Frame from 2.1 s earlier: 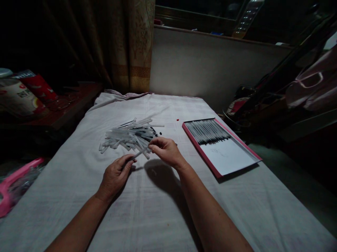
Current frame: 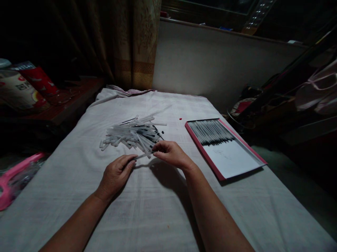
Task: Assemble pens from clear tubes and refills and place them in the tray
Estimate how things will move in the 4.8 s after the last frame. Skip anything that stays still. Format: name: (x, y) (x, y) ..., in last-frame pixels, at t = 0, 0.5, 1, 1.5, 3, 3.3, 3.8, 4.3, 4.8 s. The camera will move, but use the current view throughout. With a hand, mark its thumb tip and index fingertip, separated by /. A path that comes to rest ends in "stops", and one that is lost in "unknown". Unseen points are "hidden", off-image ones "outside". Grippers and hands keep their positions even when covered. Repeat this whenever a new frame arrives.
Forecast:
clear pen tube: (140, 156) (140, 157) (140, 157) (140, 157) (139, 157) (140, 157) (140, 158) (140, 158) (142, 165)
right hand: (155, 154)/(151, 153) (153, 151)/(153, 156) (153, 153)/(151, 154) (150, 150)/(153, 159) (151, 151)/(153, 158) (153, 152)/(152, 156) (151, 151)/(154, 161) (149, 154)/(150, 160) (151, 166)/(147, 167)

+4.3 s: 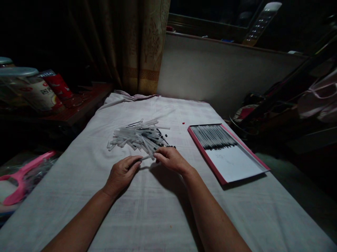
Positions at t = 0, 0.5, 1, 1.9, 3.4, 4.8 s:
clear pen tube: (145, 158) (146, 165) (164, 162) (155, 173) (225, 132) hidden
left hand: (140, 162)/(143, 158) (140, 162)/(143, 158) (124, 145)/(124, 144) (147, 177)/(147, 174) (138, 163)/(136, 162) (134, 161)/(134, 170)
right hand: (153, 155)/(154, 161) (155, 166)/(151, 167) (171, 165)/(167, 165) (165, 175)/(160, 174) (230, 135)/(229, 135) (169, 131)/(168, 124)

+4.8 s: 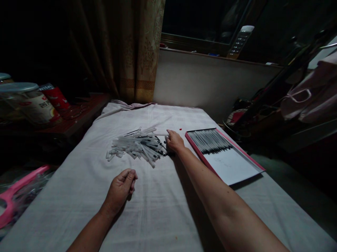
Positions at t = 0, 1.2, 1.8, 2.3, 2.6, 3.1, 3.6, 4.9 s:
clear pen tube: (161, 134) (139, 166) (140, 165) (141, 161) (141, 161) (142, 163) (146, 164) (151, 162)
black ink refill: hidden (163, 146) (165, 141) (177, 144) (173, 143) (165, 150) (157, 157) hidden
left hand: (136, 170)/(135, 180) (138, 173)/(139, 168) (137, 171)/(138, 168) (140, 164)/(141, 160) (139, 165)/(140, 161) (141, 167)/(143, 164) (144, 168)/(146, 164) (144, 167)/(147, 164)
right hand: (167, 138)/(166, 131) (170, 147)/(168, 148) (173, 149)/(172, 147) (176, 147)/(170, 142) (179, 138)/(174, 142) (172, 142)/(168, 148) (163, 154)/(158, 155) (164, 160)/(161, 159)

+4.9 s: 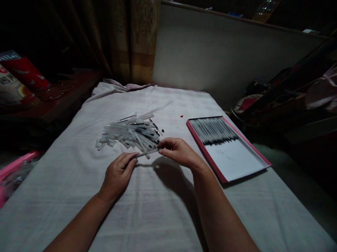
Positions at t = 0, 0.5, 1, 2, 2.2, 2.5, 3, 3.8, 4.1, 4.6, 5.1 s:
clear pen tube: (144, 154) (143, 154) (143, 153) (144, 153) (144, 153) (145, 153) (144, 153) (151, 158) (157, 157) (161, 155) (152, 160)
right hand: (159, 152)/(156, 151) (156, 145)/(159, 155) (158, 150)/(156, 152) (158, 147)/(158, 153) (158, 148)/(158, 153) (158, 150)/(156, 152) (157, 148)/(158, 154) (159, 157)/(157, 159) (167, 158)/(165, 158) (173, 156)/(170, 153) (170, 159)/(168, 157)

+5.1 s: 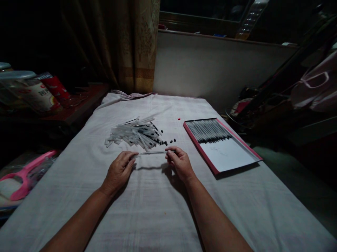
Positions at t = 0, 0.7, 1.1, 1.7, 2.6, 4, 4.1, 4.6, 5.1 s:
clear pen tube: (152, 153) (150, 159) (151, 163) (151, 163) (220, 126) hidden hidden hidden hidden
black ink refill: hidden hidden hidden hidden hidden (156, 128) (156, 129) (160, 133) (173, 143)
left hand: (134, 159)/(139, 154) (138, 163)/(142, 160) (141, 165)/(144, 164) (141, 166)/(143, 165) (143, 158)/(142, 155) (140, 156)/(142, 158) (140, 157)/(142, 158) (140, 158)/(143, 154) (146, 147)/(145, 145)
right hand: (167, 151)/(166, 151) (160, 161)/(157, 160) (160, 163)/(159, 165) (159, 163)/(158, 166) (218, 127)/(218, 127) (160, 133)/(160, 133) (161, 134)/(161, 133) (167, 135)/(167, 136) (184, 142)/(184, 143)

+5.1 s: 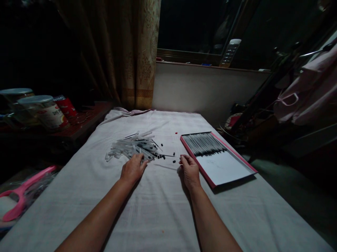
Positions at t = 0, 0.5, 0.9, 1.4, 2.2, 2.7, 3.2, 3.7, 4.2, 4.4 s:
clear pen tube: (143, 160) (140, 169) (141, 171) (131, 166) (129, 168) (141, 168) (147, 173) (146, 170) (150, 173) (151, 173)
black ink refill: (170, 156) (164, 162) (162, 164) (162, 160) (152, 166) (146, 168) hidden hidden hidden hidden
small black pen end cap: (174, 162) (174, 162) (174, 162) (174, 162) (174, 162) (174, 162) (174, 162) (174, 160) (161, 169) (161, 170)
left hand: (145, 161)/(144, 158) (133, 176)/(138, 168) (135, 178)/(140, 171) (131, 165)/(130, 166) (130, 167)/(129, 166) (141, 171)/(138, 167) (144, 179)/(143, 171) (144, 176)/(146, 169) (146, 179)/(150, 170) (147, 179)/(150, 171)
right hand: (180, 155)/(180, 157) (179, 153)/(178, 155) (176, 154)/(175, 157) (174, 155)/(174, 159) (164, 161)/(163, 164) (153, 171)/(155, 164) (156, 169)/(156, 167) (175, 162)/(173, 162) (160, 171)/(161, 170) (161, 172)/(160, 170)

